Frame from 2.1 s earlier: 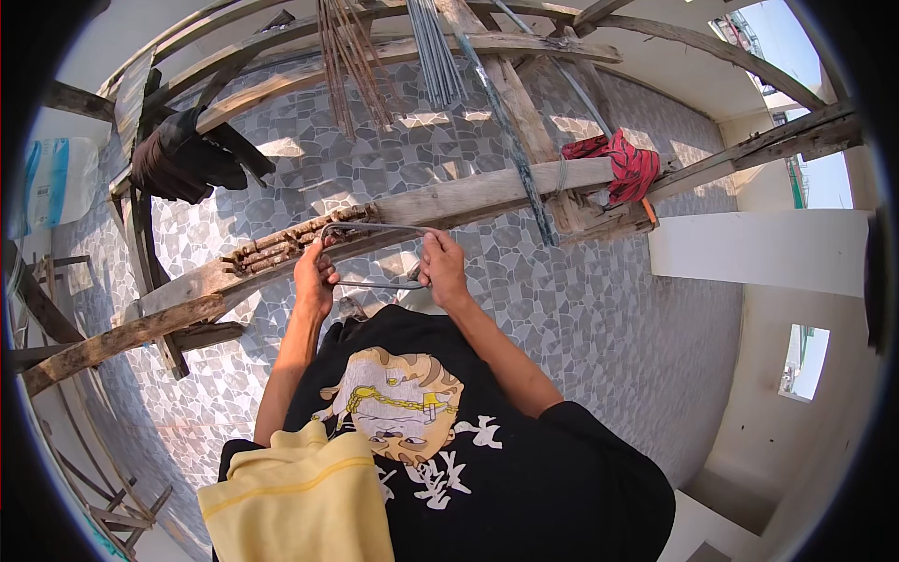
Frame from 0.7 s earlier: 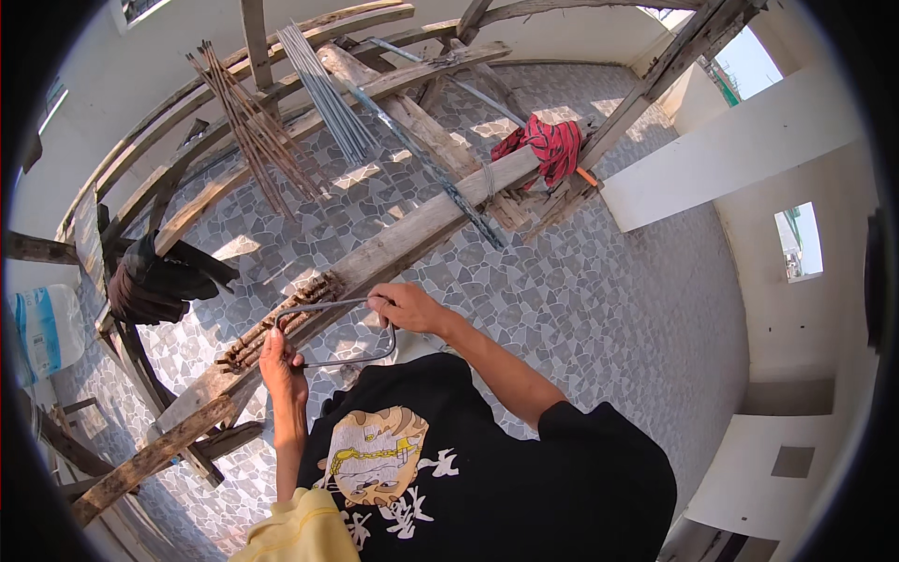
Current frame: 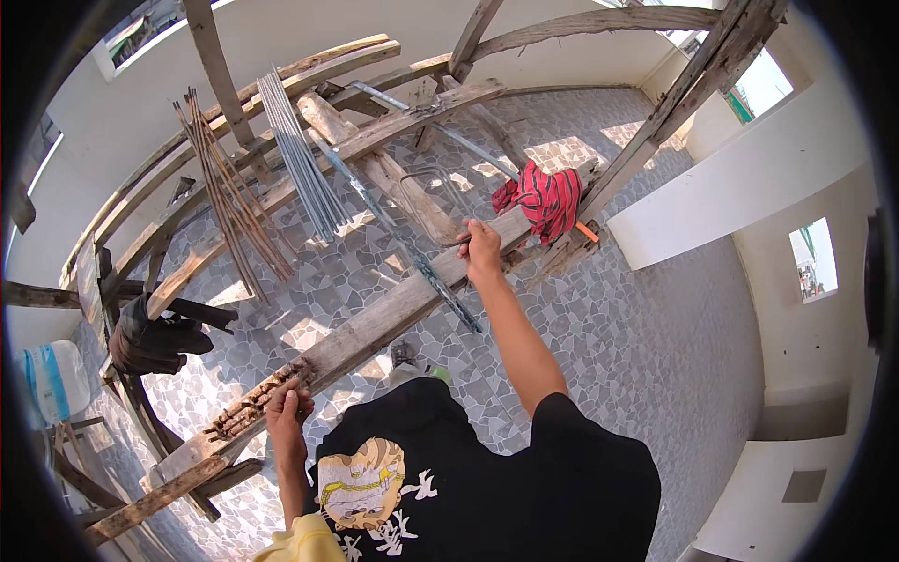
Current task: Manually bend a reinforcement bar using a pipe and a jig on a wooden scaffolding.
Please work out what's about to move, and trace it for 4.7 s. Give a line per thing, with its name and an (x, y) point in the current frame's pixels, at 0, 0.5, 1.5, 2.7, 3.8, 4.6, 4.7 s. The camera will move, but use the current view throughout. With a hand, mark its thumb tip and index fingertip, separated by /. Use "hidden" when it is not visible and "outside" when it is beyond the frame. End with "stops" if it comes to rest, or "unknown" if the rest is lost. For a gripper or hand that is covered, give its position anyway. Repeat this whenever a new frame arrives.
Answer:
rectangular bent rebar stirrup: (430, 207) (384, 142) (376, 138) (250, 332) (274, 303) (268, 289) (273, 288)
left hand: (288, 391)/(295, 380) (305, 439)/(306, 431) (338, 420)/(339, 413) (293, 364)/(288, 351) (141, 323)/(138, 317) (102, 335)/(102, 337) (97, 323)/(96, 325)
right hand: (473, 219)/(463, 222) (405, 157)/(404, 157) (397, 151)/(398, 147) (317, 326)/(315, 330) (360, 351)/(361, 345) (357, 333)/(356, 325) (363, 332)/(361, 324)

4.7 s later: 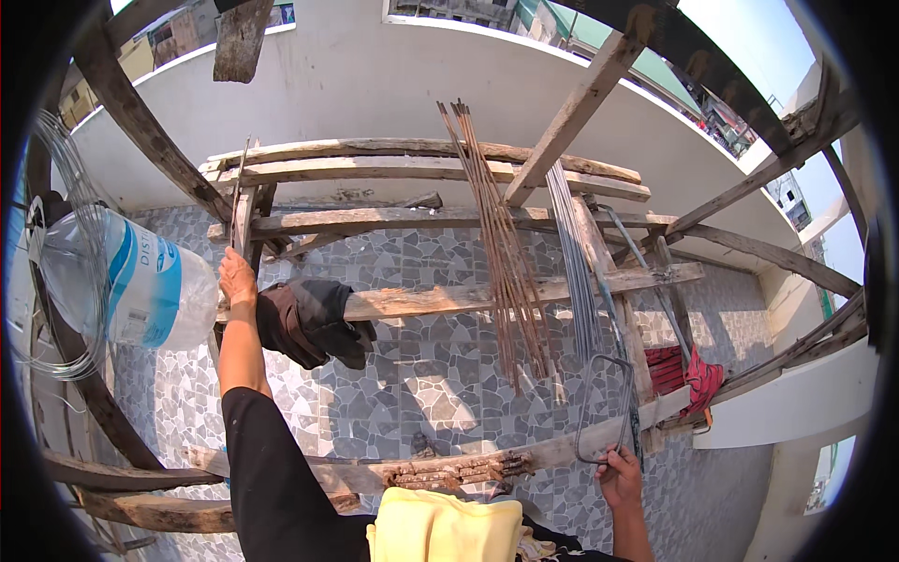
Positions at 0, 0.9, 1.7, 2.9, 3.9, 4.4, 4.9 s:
rectangular bent rebar stirrup: (605, 409) (697, 377) (712, 393) (628, 248) (644, 254) stops
dark flat rectangular board: (237, 204) (653, 265) (610, 209) (628, 224) stops
thin grey reinforcement bar: hidden hidden hidden hidden (591, 276) (619, 424) (548, 483)
long blue-grey metal pipe: (614, 312) (614, 312) (614, 312) (614, 312) (645, 334) (669, 411) (609, 504)
short dark pipe with rusty end: (636, 436) (636, 436) (636, 436) (636, 436) (655, 447) (642, 517) (650, 540)
left hand: (238, 259)/(234, 259) (590, 279)/(594, 271) (596, 256)/(587, 259) (563, 409)/(561, 403) (553, 303)/(553, 306) (576, 417)/(583, 421) (526, 442)/(536, 444)
right hand: (614, 454)/(613, 447) (671, 421)/(667, 416) (686, 435)/(683, 432) (629, 264)/(625, 263) (630, 392)/(627, 397) (633, 499)/(636, 508) (639, 543)/(643, 541)

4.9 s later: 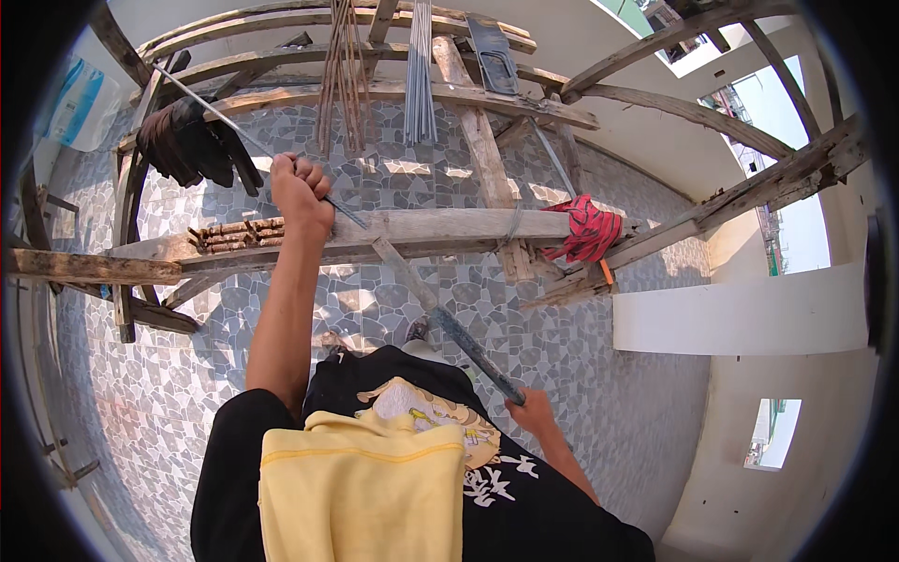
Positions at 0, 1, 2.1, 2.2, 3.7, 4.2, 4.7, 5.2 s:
thin grey reinforcement bar: (260, 146) (320, 158) (336, 143) stops
long blue-grey metal pipe: (438, 312) (482, 305) (415, 220) (412, 220) (276, 142) (273, 127) (279, 106) (166, 174)
short dark pipe with rusty end: (523, 402) (560, 364) (520, 370) (522, 367) (499, 250) (502, 179) (508, 173) (570, 104)
left hand: (285, 154)/(294, 157) (344, 171)/(350, 173) (374, 191)/(409, 239) (376, 182)/(403, 233) (290, 89)/(289, 135) (301, 50)/(298, 84) (310, 41)/(308, 67) (189, 108)/(188, 145)
right hand: (507, 402)/(514, 402) (545, 374)/(551, 372) (485, 389)/(474, 386) (481, 381)/(470, 375) (489, 274)/(474, 276) (499, 196)/(484, 188) (510, 199)/(500, 194) (556, 119)/(553, 116)

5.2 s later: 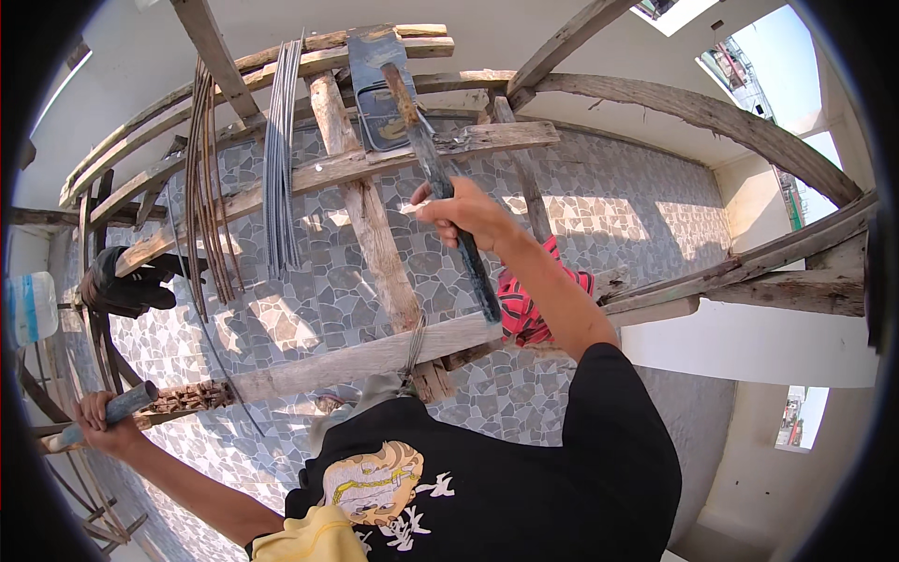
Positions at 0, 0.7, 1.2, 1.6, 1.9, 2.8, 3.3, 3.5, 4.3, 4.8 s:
thin grey reinforcement bar: (201, 323) (201, 323) (201, 323) (196, 325) (210, 321) (128, 416) (129, 443) (134, 427) (224, 399) (217, 401)
long blue-grey metal pipe: (95, 419) (160, 474) (171, 413) (287, 285) (372, 360) (355, 412) (330, 395) (333, 391) (360, 348) (363, 338)
short dark pipe with rusty end: (440, 190) (436, 88) stops
left hand: (76, 398)/(91, 422) (156, 453)/(172, 467) (179, 402)/(194, 412) (211, 320)/(209, 314) (205, 308)/(208, 305) (106, 412)/(100, 405) (110, 452)/(103, 444) (111, 430)/(107, 422) (242, 377)/(271, 389) (201, 405)/(197, 400)
right hand: (426, 216)/(427, 206) (440, 115)/(445, 113) (381, 127)/(384, 117) (315, 342)/(323, 335) (397, 409)/(403, 401) (404, 448)/(409, 439) (386, 422)/(387, 410) (386, 395)/(381, 381) (413, 348)/(407, 337) (401, 343)/(393, 327)

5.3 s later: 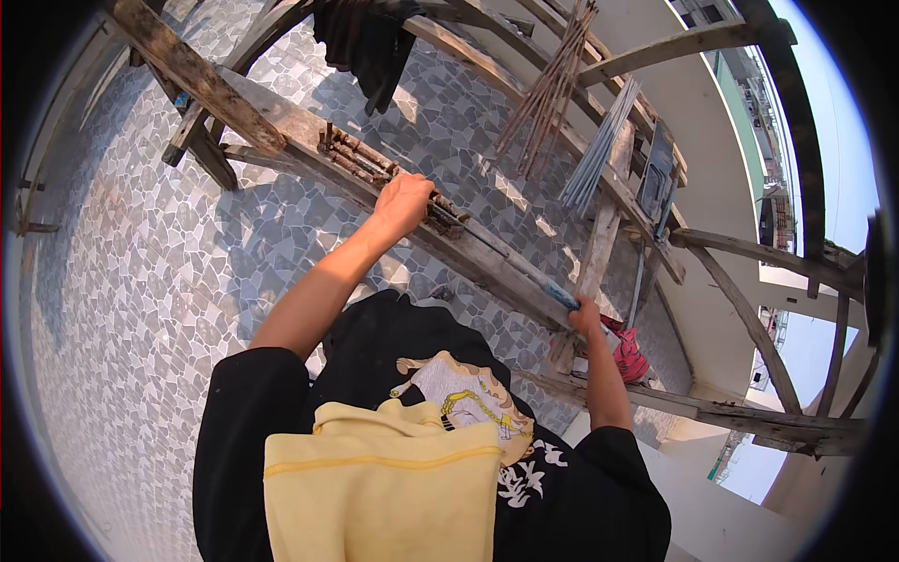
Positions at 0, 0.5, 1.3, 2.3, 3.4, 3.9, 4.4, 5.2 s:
thin grey reinforcement bar: (428, 207) (435, 205) (426, 203) (424, 193) (457, 215) (451, 211) (454, 220) (456, 218)
long blue-grey metal pipe: (555, 291) (551, 291) (523, 275) (509, 277) (439, 341) (424, 326) (397, 320) (372, 344)
left hand: (417, 199)/(421, 196) (419, 195)/(424, 194) (406, 194)/(413, 192) (406, 181)/(418, 174) (424, 334)/(443, 339) (396, 369)/(403, 371) (366, 348)/(382, 360) (408, 187)/(414, 183)
right hand: (575, 311)/(574, 301) (572, 316)/(574, 303) (536, 296)/(546, 290) (527, 306)/(532, 303) (418, 387)/(422, 390) (393, 385)/(395, 392) (352, 370)/(351, 377) (334, 384)/(334, 394)

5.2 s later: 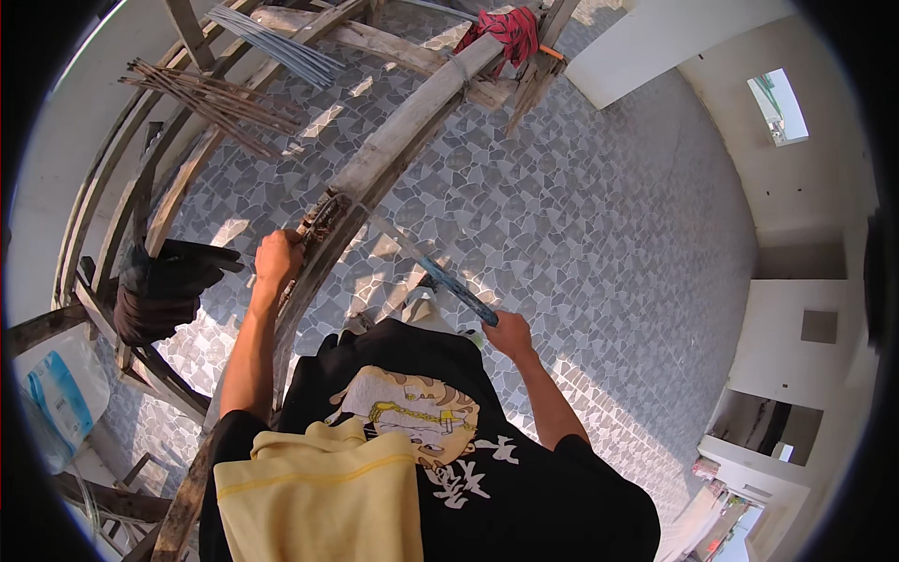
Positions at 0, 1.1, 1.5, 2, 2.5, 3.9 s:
thin grey reinforcement bar: (332, 198) (323, 239) stops
long blue-grey metal pipe: (449, 282) (399, 114) (397, 112) (399, 109) (397, 109) (395, 119)
left hand: (301, 247)/(297, 239) (376, 266)/(372, 265) (385, 273)/(382, 261) (386, 274)/(383, 263) (388, 273)/(385, 262) (382, 278)/(380, 267)
right hand: (483, 324)/(493, 325) (434, 79)/(435, 72) (428, 86)/(429, 78) (425, 87)/(427, 79) stops

